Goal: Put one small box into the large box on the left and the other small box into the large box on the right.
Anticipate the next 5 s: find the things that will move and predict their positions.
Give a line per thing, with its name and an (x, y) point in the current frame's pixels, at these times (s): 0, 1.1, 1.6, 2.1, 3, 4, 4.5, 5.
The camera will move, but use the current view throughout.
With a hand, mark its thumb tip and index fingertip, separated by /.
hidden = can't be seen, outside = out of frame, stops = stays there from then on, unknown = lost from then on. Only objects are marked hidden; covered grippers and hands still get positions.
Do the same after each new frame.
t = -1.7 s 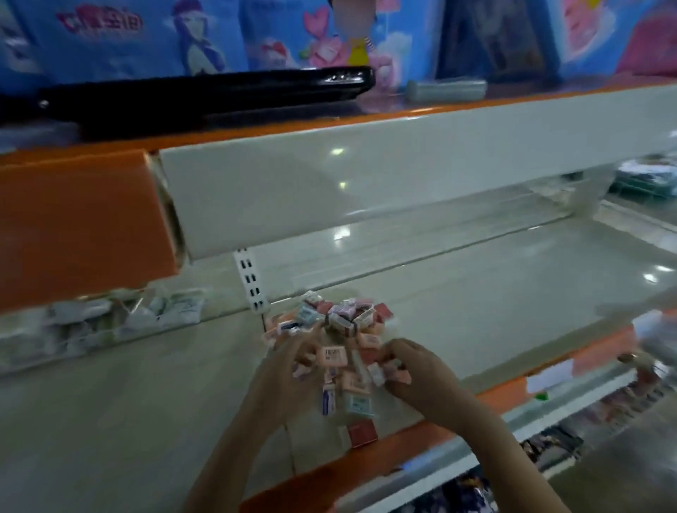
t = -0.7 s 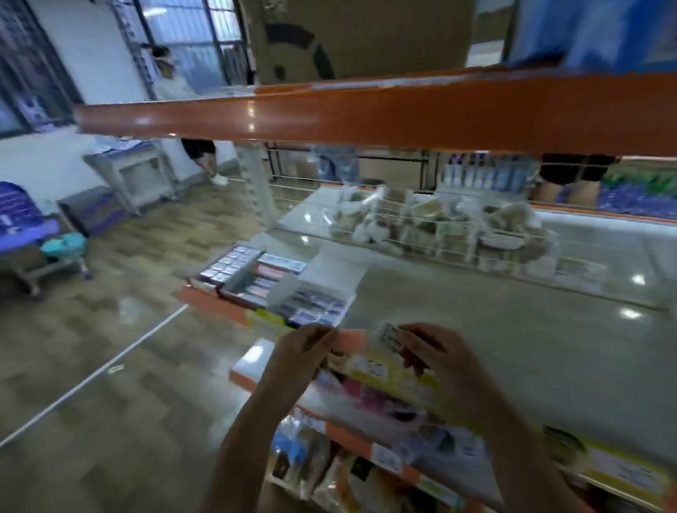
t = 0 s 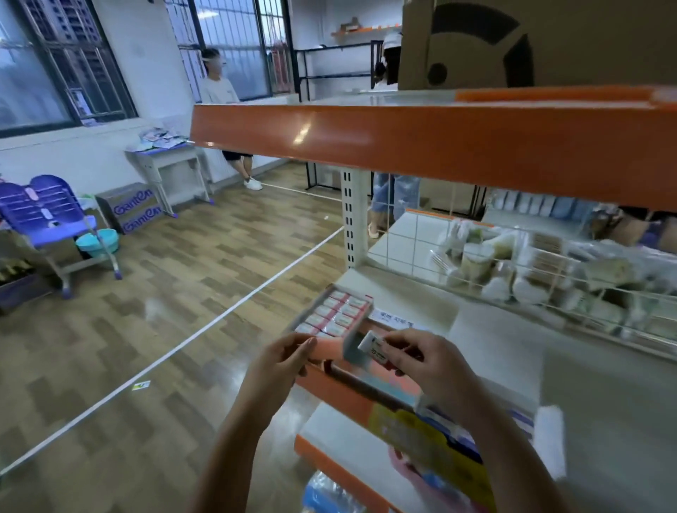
orange eraser: (327, 348) (301, 309) (300, 308) (303, 300) (366, 335) (383, 332) hidden hidden
small red and white boxed eraser: (374, 347) (300, 337) (303, 340) (321, 340) stops
left hand: (311, 340)/(321, 340) (297, 300)/(302, 305) (296, 299)/(299, 304) (300, 292)/(303, 293) (368, 320)/(377, 316) (373, 339)/(389, 333) (393, 329)/(404, 322) (605, 462)/(636, 425)
right hand: (380, 346)/(374, 341) (296, 322)/(292, 320) (295, 323)/(296, 320) (308, 324)/(312, 321) (370, 356)/(375, 350) (374, 358)/(380, 356) (402, 326)/(409, 322) (635, 480)/outside

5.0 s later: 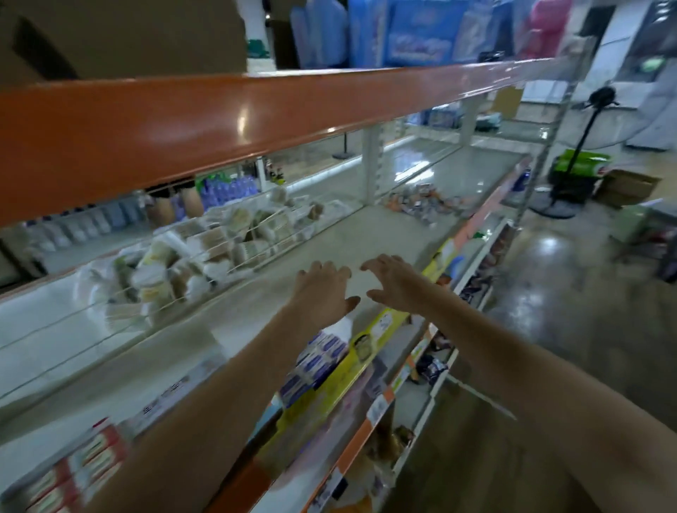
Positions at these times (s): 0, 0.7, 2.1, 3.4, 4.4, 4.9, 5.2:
light blue eraser: hidden hidden (432, 201) (279, 401) (135, 430) (185, 399) (217, 376)
light blue eraser: hidden hidden (456, 190) (299, 349) (206, 416) (224, 382) hidden
left hand: (360, 293)/(345, 270) (472, 225)/(459, 222) (427, 201)/(426, 200) (266, 422)/(279, 414) (109, 437)/(123, 435) (162, 395)/(170, 390) (210, 380)/(215, 387)
right hand: (365, 289)/(361, 262) (479, 232)/(472, 221) (458, 197)/(456, 184) (309, 357)/(296, 335) (204, 419)/(191, 402) (218, 389)/(203, 375) (253, 359)/(239, 346)

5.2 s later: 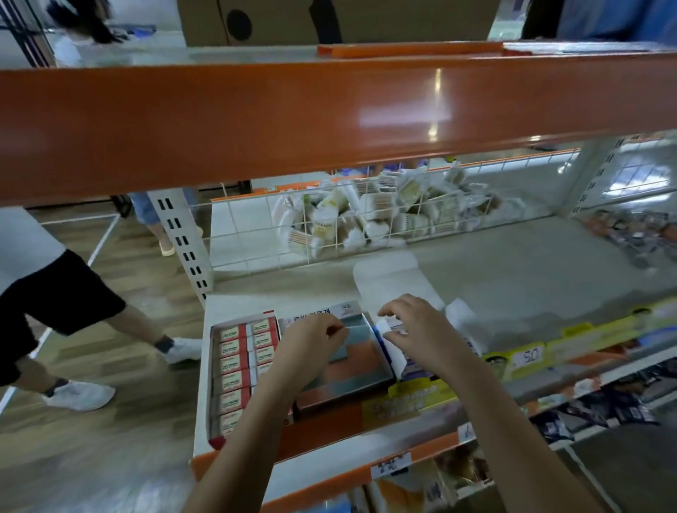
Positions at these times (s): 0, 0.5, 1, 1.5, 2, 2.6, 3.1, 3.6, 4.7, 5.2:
small blue and white boxed eraser: hidden hidden hidden hidden hidden hidden hidden hidden (656, 265) (597, 365)
orange eraser: hidden hidden hidden hidden hidden hidden hidden hidden outside (620, 344)
left hand: (344, 324)/(345, 330) (353, 323)/(351, 316) (363, 337)/(357, 317) (379, 301)/(377, 291) (557, 305)/(542, 289) (674, 283)/(662, 271) (673, 243)/(672, 237) (661, 242)/(662, 234) (659, 268)/(650, 257) (603, 378)/(586, 356)
right hand: (382, 324)/(374, 307) (384, 325)/(378, 309) (385, 327)/(379, 310) (398, 305)/(393, 292) (570, 299)/(568, 282) outside outside outside outside (616, 337)/(627, 333)

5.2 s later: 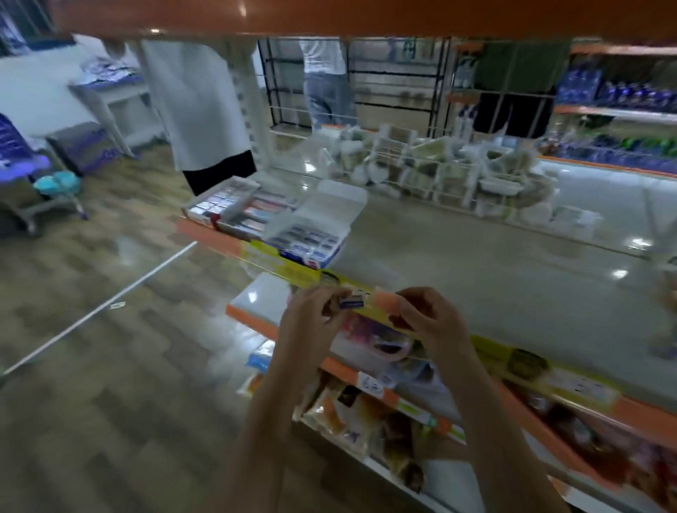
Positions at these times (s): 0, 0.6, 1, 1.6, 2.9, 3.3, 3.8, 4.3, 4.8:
small blue and white boxed eraser: (352, 301) (231, 257) (219, 198) (230, 184) (279, 195) (321, 234) hidden hidden hidden
orange eraser: (386, 303) (252, 241) (235, 196) (241, 214) hidden (241, 218) stops
left hand: (345, 310)/(349, 288) (226, 262)/(232, 246) (215, 202)/(220, 189) (226, 183)/(236, 176) (277, 195)/(286, 190) (319, 233)/(329, 228) (325, 239)/(335, 242) (384, 221)/(400, 214) (556, 333)/(577, 324)
right hand: (391, 298)/(396, 297) (263, 243)/(256, 235) (238, 193)/(237, 189) (248, 207)/(246, 206) (319, 212)/(324, 216) (342, 228)/(355, 230) (338, 232)/(346, 237) (381, 245)/(401, 236) (583, 363)/(618, 357)

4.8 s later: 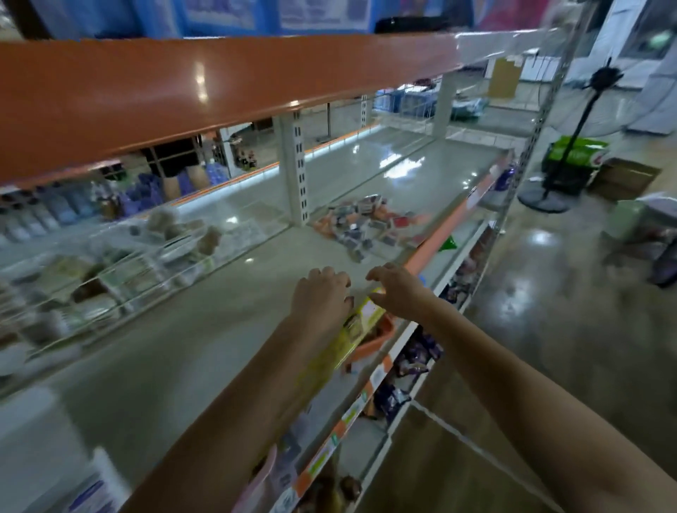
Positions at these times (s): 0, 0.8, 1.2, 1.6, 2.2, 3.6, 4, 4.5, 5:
small blue and white boxed eraser: hidden (353, 243) (350, 255) (283, 287) outside outside outside hidden hidden
small blue and white boxed eraser: hidden (391, 239) (381, 241) (311, 270) (84, 482) outside outside hidden hidden
left hand: (350, 291)/(345, 278) (347, 243)/(352, 233) (349, 254)/(344, 248) (281, 289)/(277, 281) outside outside outside (50, 458)/(51, 438) (288, 313)/(281, 298)
right hand: (369, 291)/(367, 273) (387, 232)/(395, 230) (381, 240)/(382, 233) (315, 276)/(310, 268) (79, 482)/(71, 463) outside outside (78, 444)/(79, 424) (312, 312)/(308, 293)

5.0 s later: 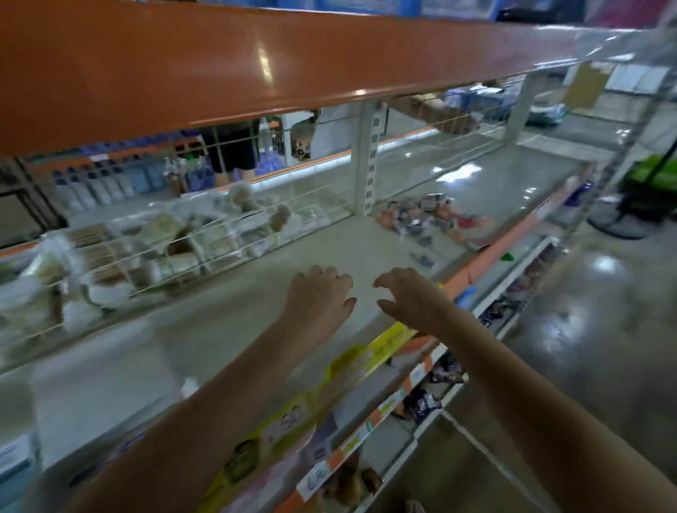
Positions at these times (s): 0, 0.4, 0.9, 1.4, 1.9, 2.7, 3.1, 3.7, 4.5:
small blue and white boxed eraser: hidden hidden (406, 210) (399, 227) (327, 265) outside outside outside outside
small red and white boxed eraser: hidden hidden (466, 223) (451, 222) (349, 255) outside outside outside outside
left hand: (356, 292)/(349, 278) (424, 245)/(416, 241) (398, 224)/(403, 213) (397, 228)/(397, 223) (315, 270)/(329, 258) outside outside outside outside
right hand: (376, 296)/(372, 278) (460, 248)/(454, 235) (477, 224)/(469, 213) (453, 227)/(451, 214) (355, 239)/(361, 258) outside outside outside outside

